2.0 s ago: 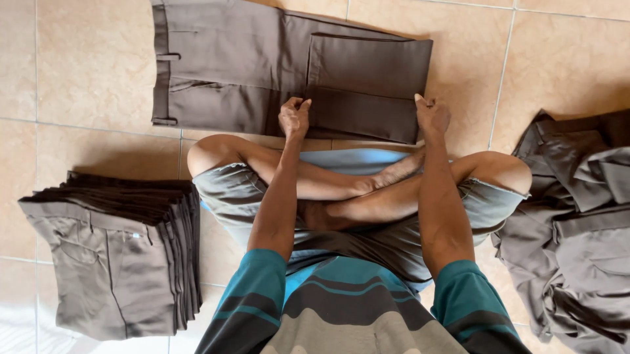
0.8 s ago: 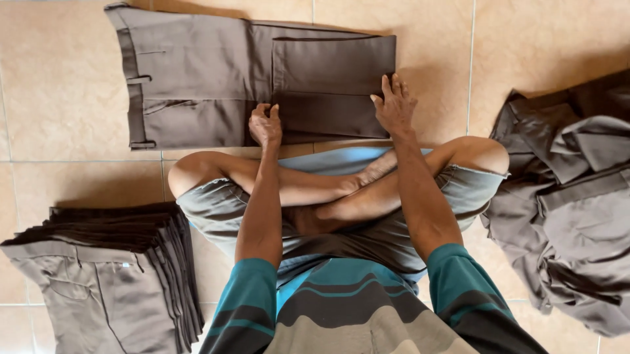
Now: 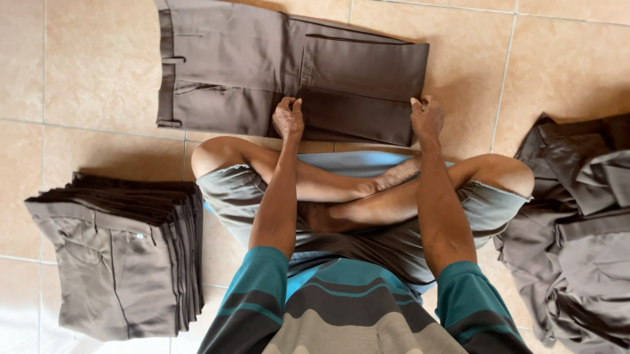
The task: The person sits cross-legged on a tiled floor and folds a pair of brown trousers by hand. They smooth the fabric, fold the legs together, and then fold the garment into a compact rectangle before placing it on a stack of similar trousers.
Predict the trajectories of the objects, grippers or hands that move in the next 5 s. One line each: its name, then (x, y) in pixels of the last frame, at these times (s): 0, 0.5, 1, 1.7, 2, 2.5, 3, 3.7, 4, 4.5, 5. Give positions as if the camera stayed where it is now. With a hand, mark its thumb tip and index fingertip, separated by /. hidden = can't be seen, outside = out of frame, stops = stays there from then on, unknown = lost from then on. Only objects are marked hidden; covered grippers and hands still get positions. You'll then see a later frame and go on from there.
brown trousers: (290, 75) (289, 78) (298, 80) (301, 82) (307, 79) (340, 81) (338, 83) (331, 85) (334, 85) (333, 72) (316, 29)
left hand: (299, 100)/(295, 102) (296, 100)/(293, 101) (315, 104)/(309, 94) (338, 111)/(350, 114) (335, 124)/(347, 128) (295, 109)/(283, 106) (280, 103)/(272, 105) (277, 104)/(264, 103) (287, 108)/(272, 109) (297, 66)/(296, 58) (363, 54)/(371, 47)
right hand: (414, 98)/(423, 97) (409, 100)/(421, 99) (427, 89)/(435, 88) (288, 60)/(289, 63) (369, 105)/(379, 111) (399, 104)/(417, 98) (391, 103)/(412, 92) (392, 101)/(410, 93) (395, 107)/(405, 98) (377, 60)/(385, 52) (419, 21)/outside

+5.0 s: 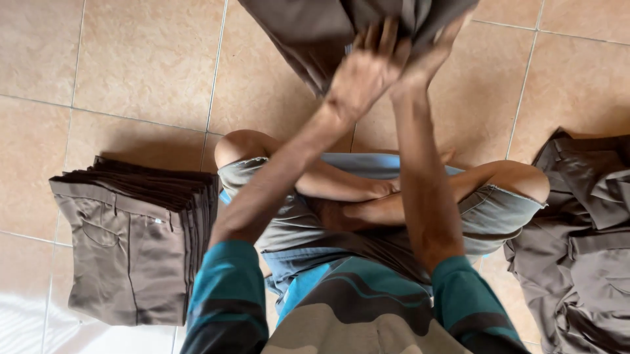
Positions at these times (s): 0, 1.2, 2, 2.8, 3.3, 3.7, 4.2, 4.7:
brown trousers: (345, 25) (365, 62) (374, 79) (372, 77) (376, 81) (361, 75) (359, 72) (357, 69)
left hand: (389, 49)/(397, 43) (300, 89)/(290, 85) (343, 151)/(339, 155) (293, 62)/(288, 63) (335, 117)/(322, 115) (302, 105)/(298, 111) (299, 123)/(291, 117) (317, 115)/(306, 88)
right hand: (445, 23)/outside (405, 114)/(412, 117) (437, 101)/(453, 79) (422, 113)/(438, 89) (425, 114)/(439, 90) (419, 111)/(432, 106) (413, 121)/(420, 123) (381, 115)/(402, 91)

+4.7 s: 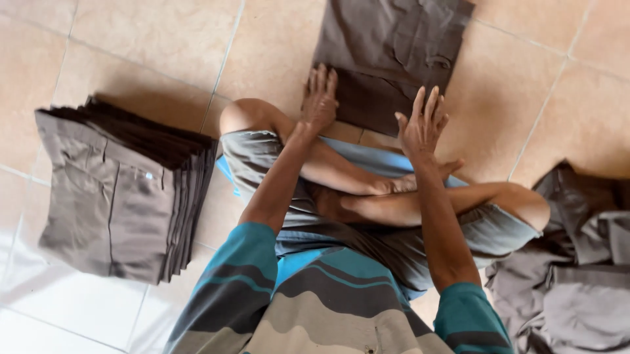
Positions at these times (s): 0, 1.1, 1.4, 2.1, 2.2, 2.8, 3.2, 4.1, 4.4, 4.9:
brown trousers: (388, 59) (381, 68) (376, 71) (379, 71) (379, 71) (380, 71) (380, 70) (384, 65) (382, 69) (375, 55)
left hand: (336, 99)/(330, 68) (315, 74)/(306, 66) (312, 81)/(303, 74) (324, 84)/(318, 57) (324, 85)/(318, 58) (325, 87)/(318, 58) (327, 88)/(321, 57) (316, 64)/(306, 55) (323, 55)/(307, 54) (307, 44)/(302, 50)
right hand: (402, 112)/(429, 91) (421, 111)/(445, 99) (421, 115)/(436, 111) (414, 107)/(440, 90) (411, 106)/(435, 88) (413, 108)/(427, 90) (414, 107)/(430, 91) (430, 95)/(443, 98) (432, 87)/(443, 92) (432, 63)/(437, 60)

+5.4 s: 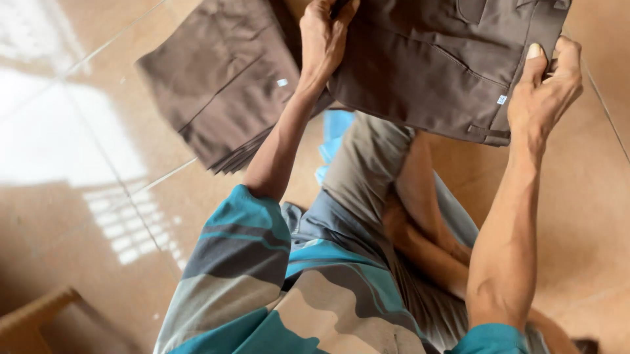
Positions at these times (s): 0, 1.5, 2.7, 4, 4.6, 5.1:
brown trousers: (443, 54) (252, 78) stops
left hand: (353, 4)/(344, 18) (230, 99)/(191, 91) outside outside outside (613, 138)/(617, 122)
right hand: (537, 52)/(543, 54) (358, 66)/(375, 45) outside outside outside (606, 186)/outside

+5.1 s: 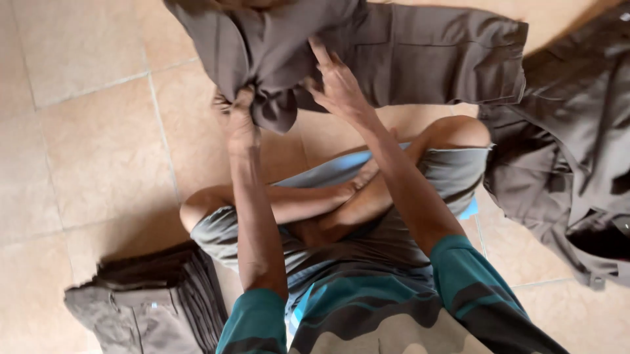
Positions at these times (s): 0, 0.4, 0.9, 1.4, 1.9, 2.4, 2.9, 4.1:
brown trousers: (340, 54) (345, 65) (274, 106) (275, 113) (255, 119) (282, 116) (268, 121) (252, 130)
left hand: (253, 88)/(242, 82) (265, 137)/(256, 144) (231, 141)/(200, 144) (266, 137)/(253, 122) (268, 135)/(249, 118) (291, 162)/(267, 137) (247, 166)/(231, 132) (308, 174)/(301, 149)
right hand: (311, 78)/(318, 38) (366, 99)/(379, 76) (284, 130)/(290, 104) (294, 156)/(299, 140) (307, 154)/(320, 141) (322, 121)/(328, 95) (330, 133)/(339, 125) (319, 163)/(311, 156)

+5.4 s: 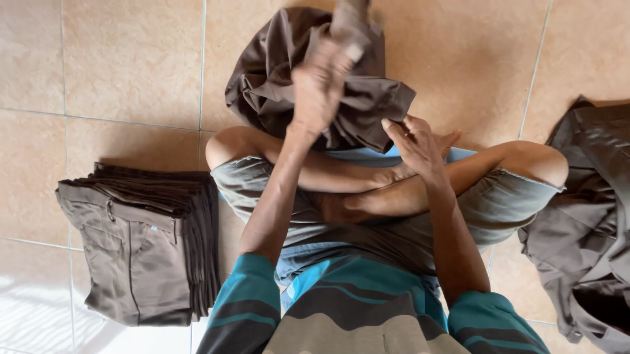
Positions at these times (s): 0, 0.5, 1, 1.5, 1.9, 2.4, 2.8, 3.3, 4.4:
brown trousers: (310, 84) (349, 88) (339, 90) (334, 92) (328, 88) (337, 82) (376, 50) (381, 55) (380, 63)
left hand: (347, 56)/(346, 39) (380, 66)/(384, 47) (391, 102)/(407, 87) (389, 109)/(405, 92) (375, 84)/(368, 76) (407, 61)/(394, 29) (260, 54)/(249, 54) (239, 82)/(236, 88) (234, 91)/(232, 91)
right hand: (386, 123)/(398, 136) (394, 140)/(397, 129) (416, 131)/(416, 125) (412, 118)/(413, 112) (381, 129)/(376, 126) (297, 127)/(292, 104) (440, 96)/(441, 101) (464, 114)/(469, 110) (409, 76)/(399, 71)

